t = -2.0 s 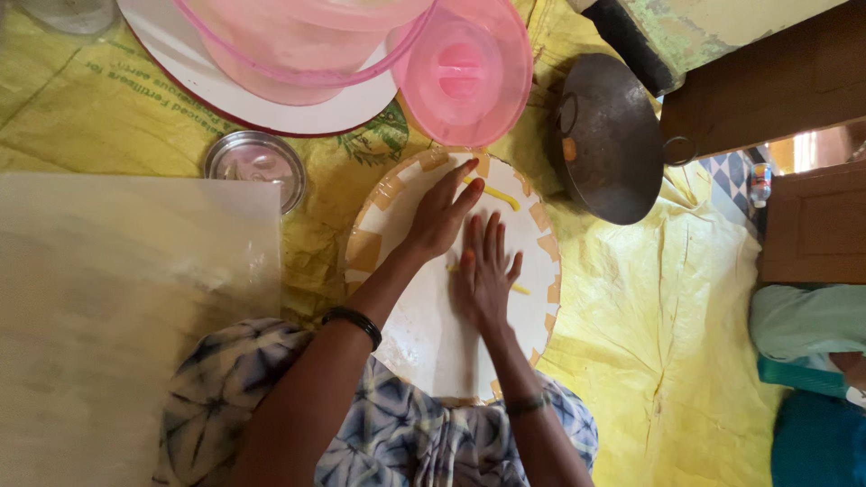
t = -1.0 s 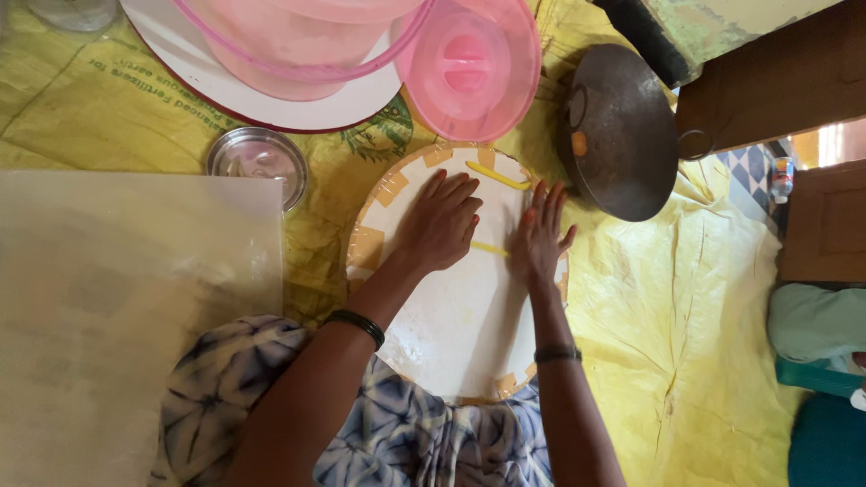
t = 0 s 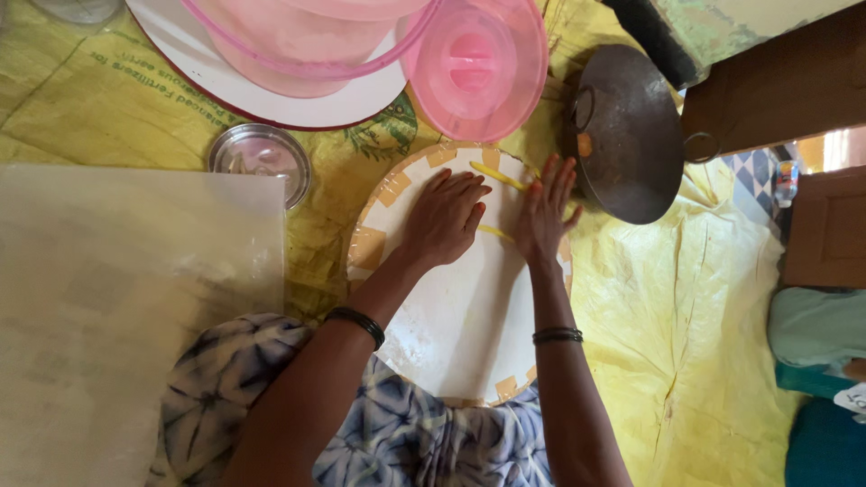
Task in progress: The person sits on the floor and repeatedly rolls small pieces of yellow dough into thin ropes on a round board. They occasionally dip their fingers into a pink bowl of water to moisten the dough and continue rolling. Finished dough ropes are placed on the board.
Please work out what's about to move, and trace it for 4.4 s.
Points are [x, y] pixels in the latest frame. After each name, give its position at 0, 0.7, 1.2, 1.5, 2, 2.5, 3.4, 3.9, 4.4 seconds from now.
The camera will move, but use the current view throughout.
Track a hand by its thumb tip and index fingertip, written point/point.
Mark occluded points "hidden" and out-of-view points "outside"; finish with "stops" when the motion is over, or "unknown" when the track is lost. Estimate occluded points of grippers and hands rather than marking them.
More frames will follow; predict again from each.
long thin yellow dough rope: [509, 237] [507, 261] [503, 268] [500, 276] [503, 251] [491, 290] [491, 258] [490, 294] [496, 272]
short thick yellow dough rope: [499, 176] [499, 176] [499, 176] [499, 176] [499, 176] [499, 176] [493, 187] [501, 196] [501, 196]
left hand: [480, 206]/[485, 191] [482, 202]/[484, 179] [493, 206]/[483, 164] [492, 213]/[484, 169] [494, 214]/[483, 167] [491, 209]/[484, 167] [486, 193]/[479, 160] [480, 176]/[476, 150] [474, 169]/[469, 143]
right hand: [536, 183]/[555, 157] [487, 229]/[505, 196] [450, 247]/[473, 206] [447, 275]/[458, 240] [469, 208]/[498, 170] [459, 286]/[475, 248] [498, 199]/[509, 167] [442, 271]/[455, 231] [445, 219]/[473, 176]

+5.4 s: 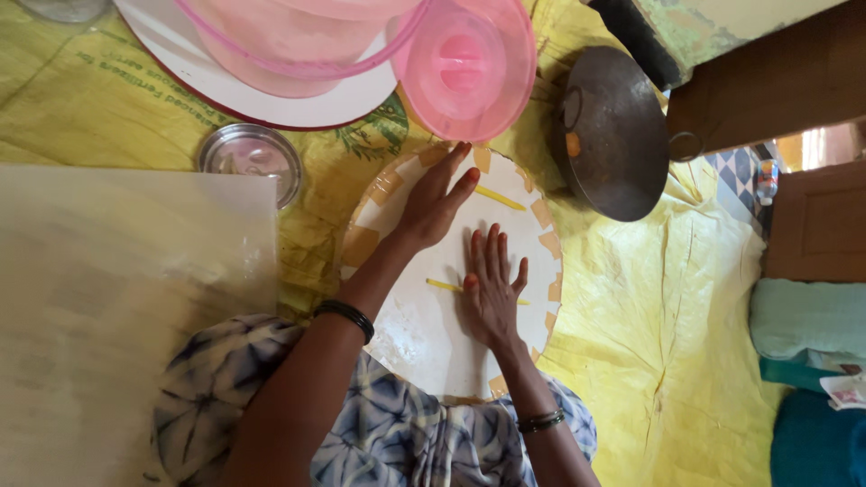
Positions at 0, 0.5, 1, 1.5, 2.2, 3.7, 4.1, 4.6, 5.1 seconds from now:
long thin yellow dough rope: [476, 291] [487, 251] [485, 249] [479, 277] [485, 270] [479, 281] [484, 254] [475, 289] [475, 262]
left hand: [475, 175]/[463, 142] [475, 174]/[464, 143] [478, 173]/[464, 141] [480, 175]/[468, 143] [480, 175]/[469, 143] [456, 144]/[452, 121] [454, 144]/[452, 122] [454, 136]/[452, 121] [445, 133]/[445, 116]
right hand: [468, 271]/[481, 232] [500, 198]/[513, 167] [508, 192]/[509, 182] [503, 259]/[517, 224] [514, 247]/[527, 212] [433, 242]/[446, 201] [449, 187]/[465, 150] [421, 266]/[428, 225] [425, 206]/[448, 158]

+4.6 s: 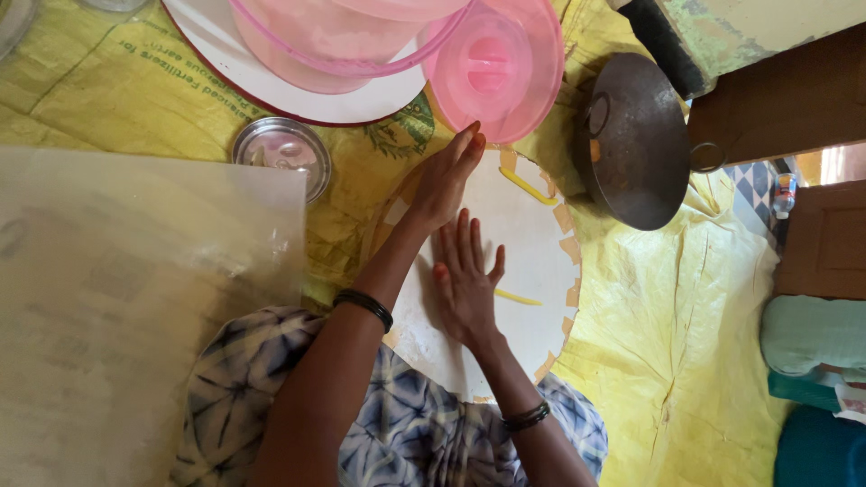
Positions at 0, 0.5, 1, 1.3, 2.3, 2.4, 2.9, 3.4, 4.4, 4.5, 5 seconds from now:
long thin yellow dough rope: [489, 291] [490, 264] [495, 262] [493, 263] [493, 255] [494, 256] [487, 283] [495, 247] [489, 280] [489, 279] [494, 253]
left hand: [479, 139]/[474, 123] [470, 135]/[469, 118] [472, 140]/[471, 124] [475, 140]/[473, 123] [487, 153]/[479, 129] [486, 152]/[480, 130] [487, 155]/[479, 132] [487, 155]/[480, 131] [488, 161]/[481, 134] stops
right hand: [437, 265]/[445, 225] [443, 206]/[469, 160] [455, 190]/[478, 152] [476, 217]/[493, 179] [534, 197]/[539, 183] [536, 194]/[545, 170] [499, 277]/[511, 239] [529, 207]/[545, 176] [518, 264]/[527, 228] [517, 264]/[526, 226] [531, 224]/[543, 192]

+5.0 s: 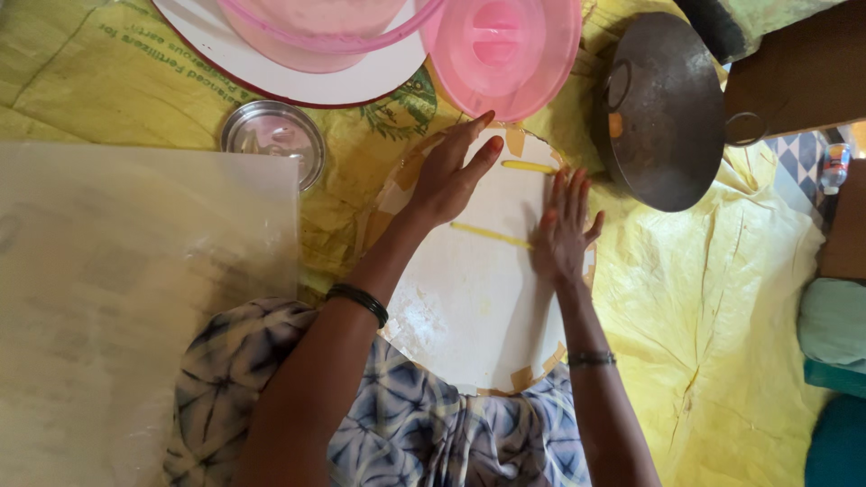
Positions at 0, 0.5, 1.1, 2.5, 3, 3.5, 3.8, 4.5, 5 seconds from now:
long thin yellow dough rope: [509, 239] [514, 230] [505, 260] [511, 229] [499, 271] [506, 234] [498, 255] [505, 220] [486, 239]
left hand: [498, 145]/[490, 114] [499, 143]/[490, 112] [492, 134]/[485, 107] [478, 118]/[480, 96] [474, 111]/[474, 94] [477, 113]/[476, 90] [489, 133]/[472, 93] [508, 183]/[488, 120] [484, 238]/[484, 178]
right hand: [549, 209]/[564, 172] [564, 189]/[583, 158] [481, 255]/[489, 211] [470, 164]/[491, 118] [433, 262]/[444, 214] [446, 180]/[477, 130] [491, 231]/[503, 184] [602, 268]/[595, 237] [599, 258]/[590, 227]

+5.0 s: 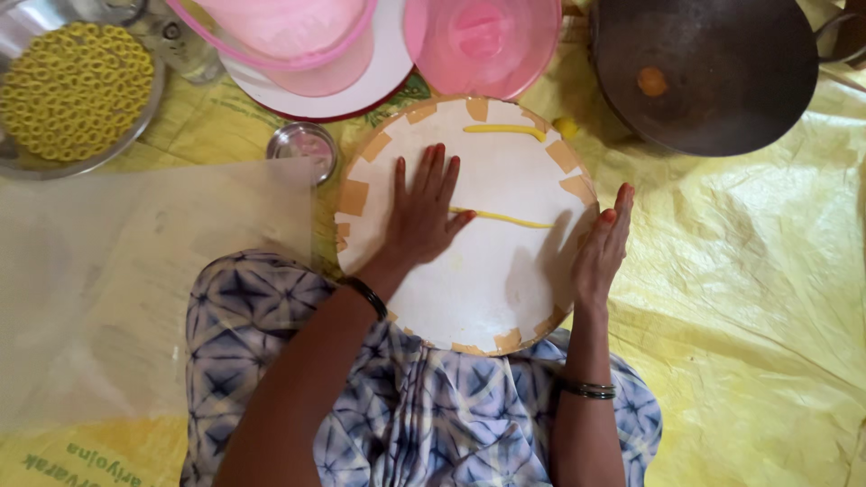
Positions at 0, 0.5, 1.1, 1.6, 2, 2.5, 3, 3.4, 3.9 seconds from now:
long thin yellow dough rope: [476, 214] [473, 193] [471, 224] [469, 198] [468, 225] [468, 203] [467, 206] [470, 229] [470, 205]
left hand: [474, 214]/[454, 157] [508, 163]/[472, 113] [503, 242]/[480, 187] [516, 188]/[495, 132] [524, 254]/[503, 195] [530, 211]/[505, 152] [547, 249]/[527, 189] [547, 291]/[526, 229] [552, 237]/[530, 180]

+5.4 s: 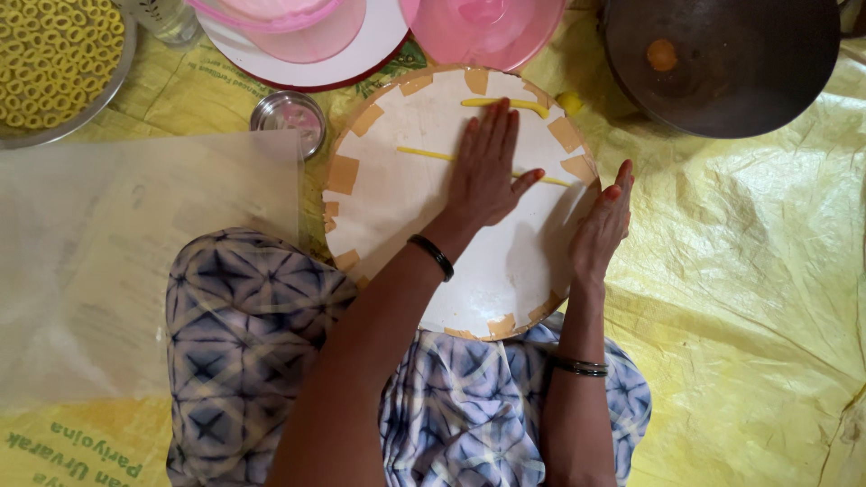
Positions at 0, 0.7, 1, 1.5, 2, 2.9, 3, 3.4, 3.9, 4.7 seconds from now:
long thin yellow dough rope: [482, 165] [490, 180] [481, 182] [493, 173] [480, 206] [483, 196] [484, 181] [482, 186] [487, 164] [490, 165]
left hand: [542, 170]/[510, 110] [533, 203]/[506, 143] [497, 206]/[466, 146] [511, 186]/[476, 129] [464, 246]/[436, 185] [461, 224]/[430, 162] [467, 195]/[433, 137] [486, 229]/[462, 169] [506, 183]/[474, 123] [533, 195]/[504, 136]
right hand: [616, 191]/[628, 164] [607, 190]/[621, 164] [605, 190]/[620, 162] [604, 188]/[618, 162] [600, 191]/[615, 163] [599, 193]/[614, 165] [601, 192]/[614, 166] [604, 193]/[617, 166] stops

